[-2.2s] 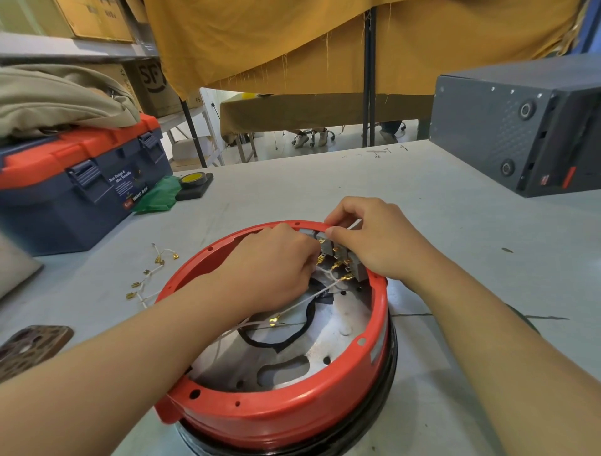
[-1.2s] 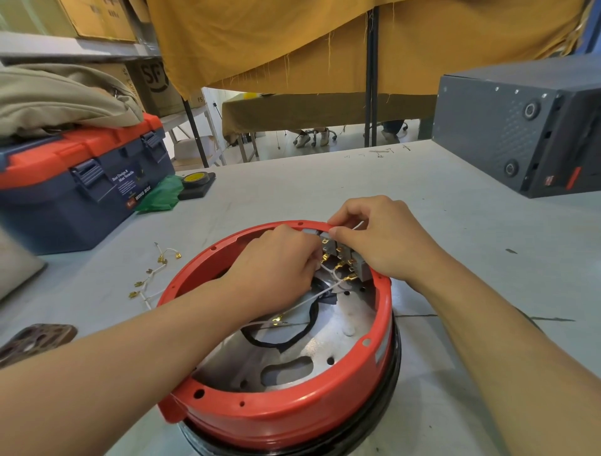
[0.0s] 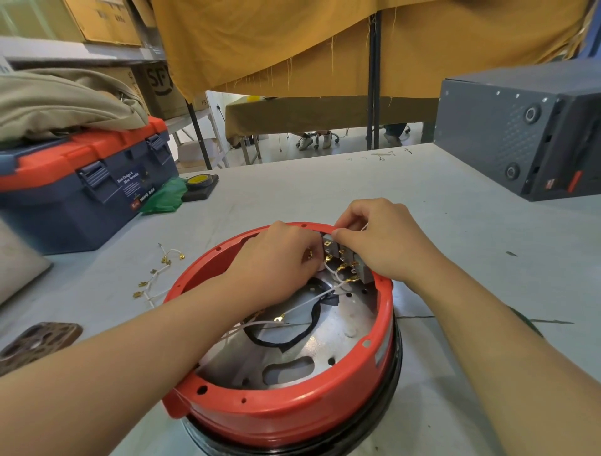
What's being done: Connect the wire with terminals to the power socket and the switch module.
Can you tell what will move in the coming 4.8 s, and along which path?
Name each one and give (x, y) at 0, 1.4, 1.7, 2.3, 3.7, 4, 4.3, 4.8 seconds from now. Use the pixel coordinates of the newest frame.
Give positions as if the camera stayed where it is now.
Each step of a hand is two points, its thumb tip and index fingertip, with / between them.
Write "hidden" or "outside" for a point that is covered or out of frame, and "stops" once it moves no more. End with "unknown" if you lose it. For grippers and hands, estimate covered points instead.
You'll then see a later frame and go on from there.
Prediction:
left hand: (320, 257)/(323, 261) (332, 255)/(318, 265) (330, 260)/(318, 271) (329, 262)/(315, 276) (329, 260)/(321, 270) (321, 264)/(324, 269) (323, 263)/(322, 269) (323, 256)/(321, 261)
right hand: (331, 228)/(333, 230) (333, 231)/(317, 218) (331, 232)/(317, 221) stops

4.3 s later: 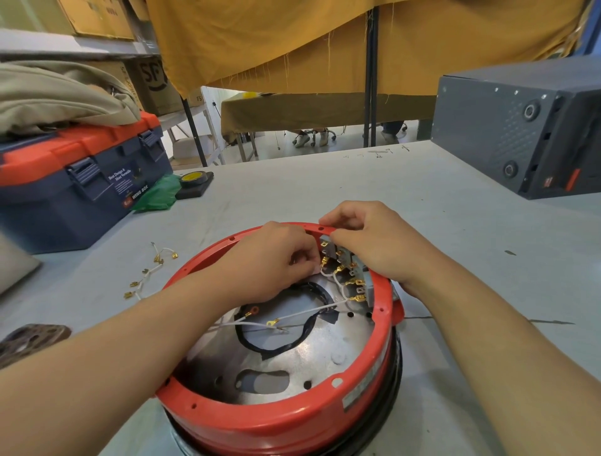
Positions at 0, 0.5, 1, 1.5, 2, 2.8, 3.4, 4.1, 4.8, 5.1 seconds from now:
red round appliance housing: (276, 334) (276, 333) (274, 332) (293, 320) (308, 318) (307, 318) (293, 313) (275, 313) (273, 306) (273, 305)
long white wire with brass end terminals: hidden hidden hidden hidden (193, 268) (173, 257) (167, 245) (210, 226) (288, 251) (292, 258)
left hand: (319, 263)/(318, 268) (319, 256)/(317, 260) (314, 244)/(318, 247) (173, 265)/(182, 260) (176, 276)/(195, 267) (148, 263)/(169, 256) (163, 234)/(173, 231) (231, 223)/(234, 222) (304, 243)/(305, 253) (311, 252)/(312, 261)
right hand: (327, 231)/(314, 222) (326, 231)/(314, 224) (328, 234)/(317, 227) (331, 234)/(316, 229) (333, 234)/(317, 229) (334, 233)/(317, 230) (332, 233)/(317, 229) (326, 227)/(315, 224) (334, 215)/(324, 214) (330, 225)/(311, 212)

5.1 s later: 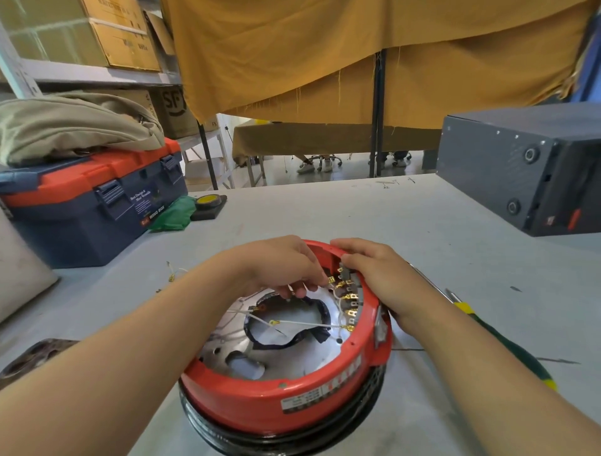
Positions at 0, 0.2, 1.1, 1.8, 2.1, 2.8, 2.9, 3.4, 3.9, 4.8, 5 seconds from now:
red round appliance housing: (285, 331) (281, 333) (283, 334) (282, 334) (282, 334) (282, 334) (281, 334) (283, 334) (286, 331) (301, 331) (301, 331)
long white wire with brass end terminals: (305, 285) (306, 286) (299, 291) (310, 280) (311, 281) (319, 286) (319, 286) (301, 288) (291, 293) stops
left hand: (324, 281)/(325, 290) (324, 282)/(327, 290) (330, 281)/(329, 292) (329, 280)/(331, 283) (328, 280)/(331, 285) (328, 275)/(333, 284) (329, 274)/(335, 283) (325, 277)/(330, 277) (199, 258)/(208, 259) (181, 297)/(182, 299) (178, 291)/(191, 281)

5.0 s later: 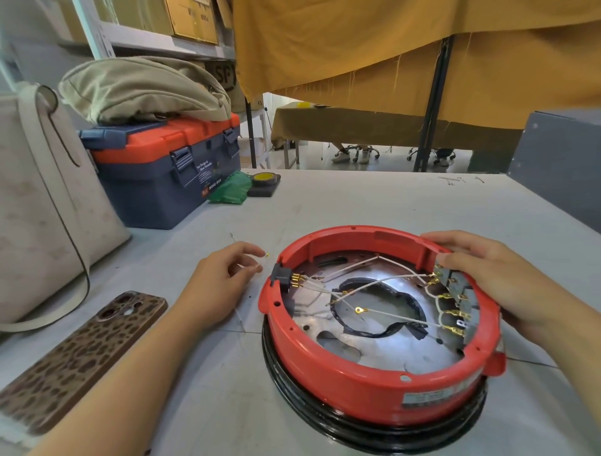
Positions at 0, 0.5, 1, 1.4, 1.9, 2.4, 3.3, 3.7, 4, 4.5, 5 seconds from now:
red round appliance housing: (378, 321) (374, 321) (365, 319) (360, 319) (358, 321) stops
short white wire with brass end terminals: (252, 260) (248, 240) (329, 241) (403, 265) (400, 270) (395, 273) (407, 280) stops
left hand: (253, 263)/(266, 255) (259, 238)/(262, 234) (342, 234)/(359, 235) (418, 260)/(436, 265) (413, 268)/(433, 268) (419, 279)/(418, 280) (427, 280)/(430, 284) stops
right hand: (434, 258)/(414, 241) (436, 259)/(415, 241) (432, 258)/(413, 238) (430, 257)/(410, 239) (429, 254)/(410, 236) (429, 255)/(410, 235) (428, 250)/(421, 255) (428, 248)/(426, 262) stops

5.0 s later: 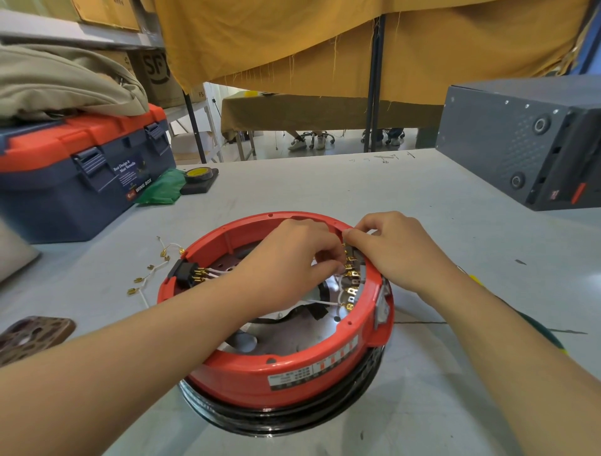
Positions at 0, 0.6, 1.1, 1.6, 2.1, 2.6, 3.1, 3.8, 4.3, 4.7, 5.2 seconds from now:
red round appliance housing: (278, 308) (276, 308) (275, 308) (276, 307) (276, 307) (279, 306) (292, 302) (302, 297) stops
short white wire with brass end terminals: (332, 262) (334, 263) (333, 263) (334, 262) (335, 263) (333, 262) (314, 261) stops
long white wire with a chain of brass terminals: (140, 290) (140, 290) (140, 290) (140, 290) (140, 290) (140, 290) (141, 294) (143, 298) (134, 310) (146, 285) (138, 277)
left hand: (342, 262)/(342, 266) (345, 263)/(344, 269) (339, 262)/(345, 264) (335, 255)/(342, 260) (340, 255)/(342, 263) (335, 249)/(344, 251) (201, 217)/(214, 219) (180, 265)/(192, 257) (172, 272)/(171, 275) (180, 272)/(177, 277) (150, 238)/(161, 246)
right hand: (343, 225)/(345, 241) (345, 224)/(348, 241) (345, 224)/(347, 242) (346, 224)/(347, 242) (345, 223)/(345, 241) (336, 230)/(348, 240) (346, 228)/(340, 233) (348, 227)/(342, 226) stops

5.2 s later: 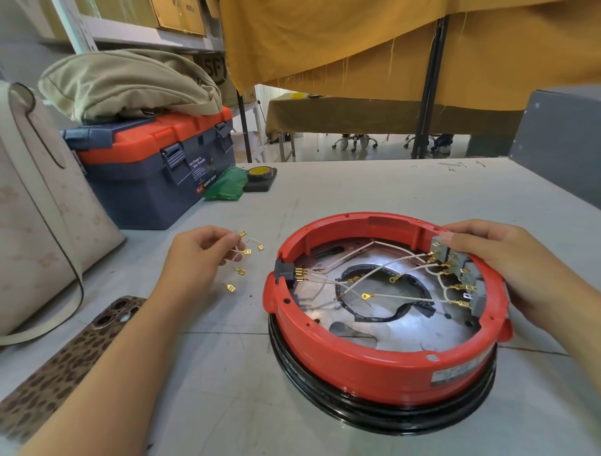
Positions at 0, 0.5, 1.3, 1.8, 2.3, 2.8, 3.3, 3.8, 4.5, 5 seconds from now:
red round appliance housing: (385, 304) (385, 304) (376, 305) (368, 304) (366, 306) stops
long white wire with a chain of brass terminals: (230, 270) (235, 273) (244, 263) (308, 262) (409, 296) (401, 284) (403, 287) (406, 288) (418, 287) (413, 295)
left hand: (234, 233)/(243, 242) (249, 240)/(255, 236) (241, 228)/(243, 232) (315, 216)/(322, 211) (420, 250)/(423, 248) (410, 249)/(415, 249) (415, 250)/(422, 252) (418, 249)/(421, 252) (421, 250)/(434, 246) (415, 251)/(421, 258)

